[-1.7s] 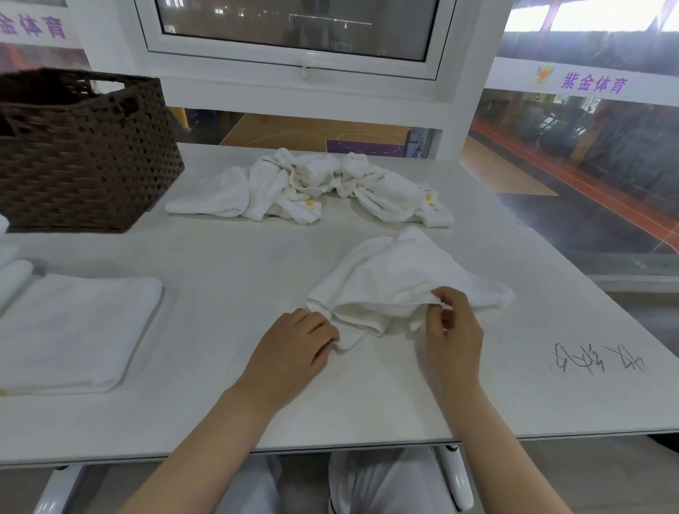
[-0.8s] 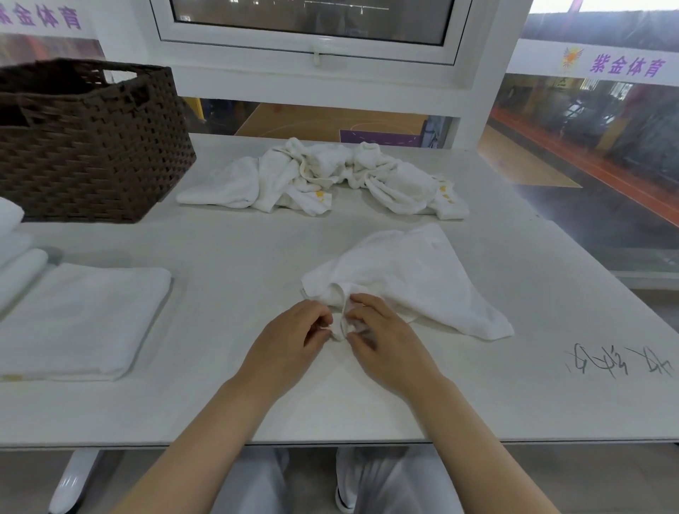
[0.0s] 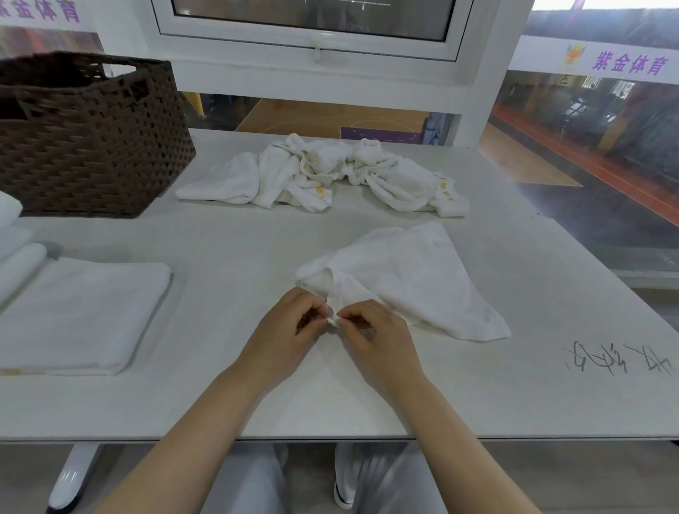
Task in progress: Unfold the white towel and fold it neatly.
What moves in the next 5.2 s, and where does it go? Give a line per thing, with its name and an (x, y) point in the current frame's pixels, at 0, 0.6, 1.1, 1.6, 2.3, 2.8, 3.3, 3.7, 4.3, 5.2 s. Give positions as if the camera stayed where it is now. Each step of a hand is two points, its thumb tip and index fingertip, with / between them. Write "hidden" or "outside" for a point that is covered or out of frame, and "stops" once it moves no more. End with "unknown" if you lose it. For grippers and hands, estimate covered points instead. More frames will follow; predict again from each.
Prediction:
white towel: (401, 276) (399, 277) (396, 277) (403, 278) (396, 285) (391, 313) (417, 289) (423, 313) (370, 216) (324, 213)
left hand: (331, 321)/(330, 322) (336, 327)/(327, 324) (336, 312)/(314, 311) (320, 318)/(311, 308) (326, 330)/(324, 333) (330, 341)/(330, 348) (331, 342)/(330, 348) (313, 312)/(314, 313) (210, 27)/(228, 43) (146, 27)/(153, 41)
right hand: (340, 320)/(339, 321) (350, 325)/(338, 324) (355, 312)/(340, 299) (308, 250)/(304, 233) (422, 297)/(436, 283) (383, 288)/(385, 262) (377, 337)/(393, 331) (444, 262)/(460, 268) (593, 88)/(584, 67) (498, 72)/(526, 117)

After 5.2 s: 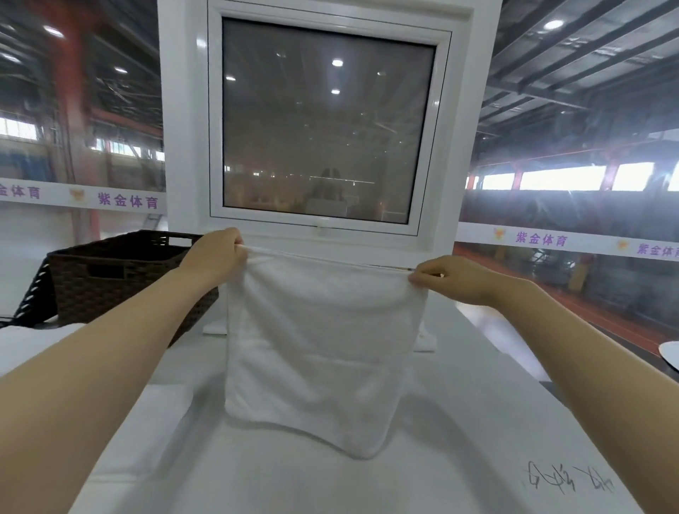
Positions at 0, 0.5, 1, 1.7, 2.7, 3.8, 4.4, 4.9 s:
white towel: (321, 344) (320, 339) (340, 356) (327, 401) (326, 425) (326, 429) (330, 424) (328, 423)
left hand: (236, 247)/(237, 252) (229, 236)/(240, 239) (247, 254)/(257, 254) (272, 319)/(266, 327) (243, 419)/(249, 424) (254, 454)/(267, 445) (234, 439)/(240, 439) (235, 366)/(240, 376)
right hand: (408, 275)/(425, 295) (408, 256)/(415, 265) (447, 278)/(423, 276) (394, 331)/(392, 334) (407, 444)/(401, 446) (416, 473)/(399, 463) (417, 456)/(402, 454) (428, 380)/(427, 393)

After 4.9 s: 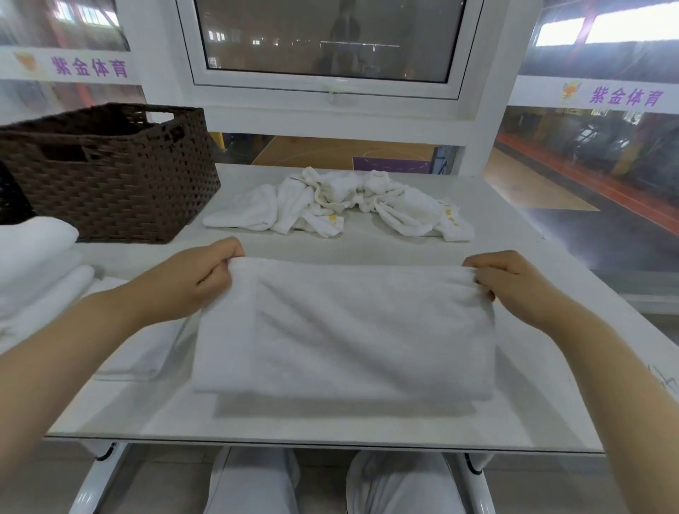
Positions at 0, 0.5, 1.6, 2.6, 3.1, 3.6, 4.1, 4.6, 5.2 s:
white towel: (348, 331) (339, 354) (339, 349) (341, 351) (331, 344) (339, 348) (306, 345) (275, 336) (255, 354)
left hand: (224, 266)/(232, 277) (255, 289)/(261, 294) (266, 296)/(261, 297) (267, 332)/(264, 301) (383, 366)/(383, 342) (420, 429)/(440, 410) (389, 319)/(388, 314) (238, 332)/(234, 325) (213, 370)/(205, 368)
right hand: (479, 279)/(476, 295) (424, 308)/(419, 313) (421, 311)/(430, 319) (418, 337)/(424, 311) (443, 328)/(441, 334) (429, 323)/(450, 332) (382, 253)/(390, 251) (255, 264)/(252, 262) (224, 312)/(227, 310)

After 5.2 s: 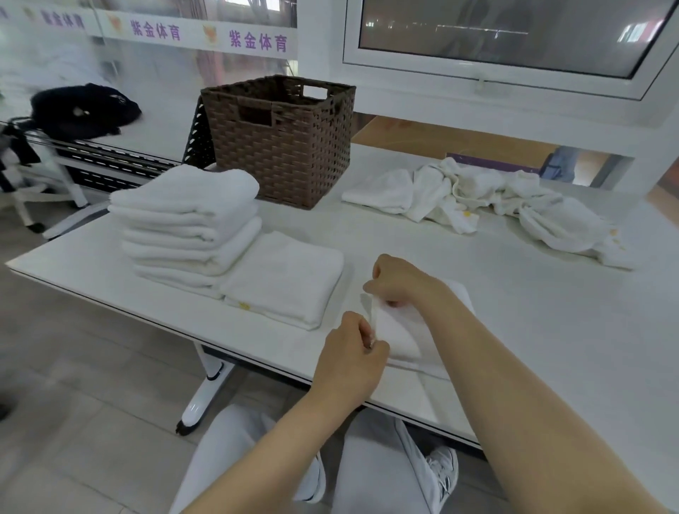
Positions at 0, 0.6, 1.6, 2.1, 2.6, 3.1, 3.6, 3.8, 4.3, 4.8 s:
white towel: (408, 334) (430, 330) (422, 328) (427, 332) (339, 252) (286, 258) (295, 260) (294, 263) (273, 264) (273, 264)
left hand: (376, 339)/(371, 335) (414, 306)/(408, 301) (407, 335)/(383, 301) (415, 346)/(403, 298) (317, 257)/(318, 219) (260, 265)/(264, 234) (293, 264)/(288, 240) (295, 266)/(290, 240) (359, 274)/(352, 253) (424, 288)/(422, 268)
right hand: (374, 286)/(380, 285) (442, 306)/(449, 285) (445, 338)/(465, 308) (444, 344)/(460, 308) (365, 256)/(384, 225) (303, 262)/(320, 238) (304, 271)/(314, 242) (304, 272)/(316, 247) (392, 297)/(401, 273) (453, 272)/(456, 254)

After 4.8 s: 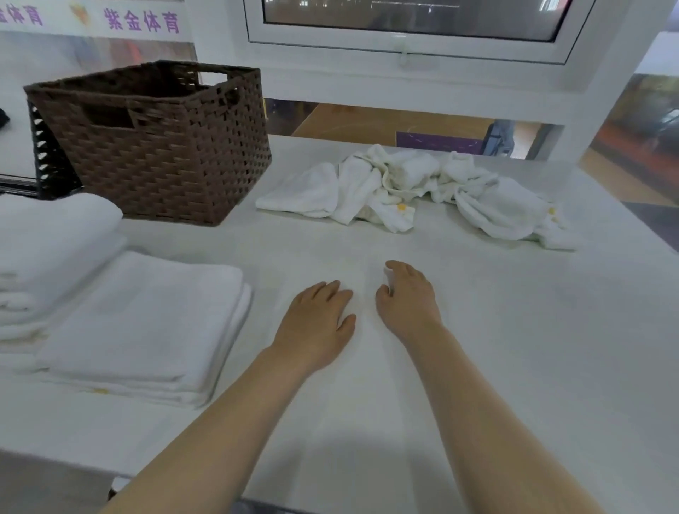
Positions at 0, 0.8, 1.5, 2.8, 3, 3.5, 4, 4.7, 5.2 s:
white towel with yellow lettering: (367, 192) (367, 192) (372, 238) (371, 253) (372, 254) (364, 258) (388, 290) (395, 305) (447, 349)
left hand: (351, 313)/(349, 286) (348, 303)/(350, 284) (365, 327)/(361, 286) (343, 293)/(350, 311) (358, 295)/(345, 308) (350, 317)/(353, 320) (346, 295)/(350, 301) (359, 308)/(365, 308) (337, 299)/(353, 295)
right hand: (386, 285)/(389, 261) (400, 220)/(401, 212) (370, 311)/(362, 305) (396, 303)/(375, 289) (398, 293)/(385, 278) (366, 238)/(368, 255) (422, 327)/(438, 323) (424, 269)/(414, 261) (513, 298)/(517, 300)

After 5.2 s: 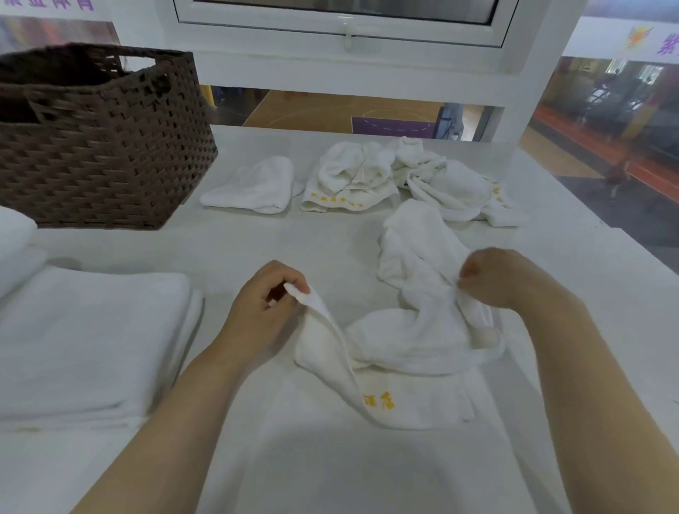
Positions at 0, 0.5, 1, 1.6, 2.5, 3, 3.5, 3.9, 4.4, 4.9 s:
white towel with yellow lettering: (408, 334) (399, 331) (366, 326) (366, 332) (367, 339) (368, 335) (367, 336) (365, 335) (364, 336) (370, 318)
left hand: (293, 298)/(308, 293) (304, 296)/(298, 292) (292, 270)/(301, 259) (320, 298)/(324, 293) (320, 304)/(326, 301) (323, 307)/(320, 303) (325, 303)/(316, 301) (329, 308)/(318, 304) (311, 293)/(306, 284) (287, 240)/(277, 230)
right hand: (465, 279)/(469, 281) (414, 255)/(429, 254) (368, 247)/(357, 252) (341, 299)/(348, 299) (343, 292)/(341, 290) (361, 269)/(365, 279) (347, 287)/(341, 290) (342, 290)/(334, 294) (361, 303)/(354, 283) (488, 285)/(458, 275)

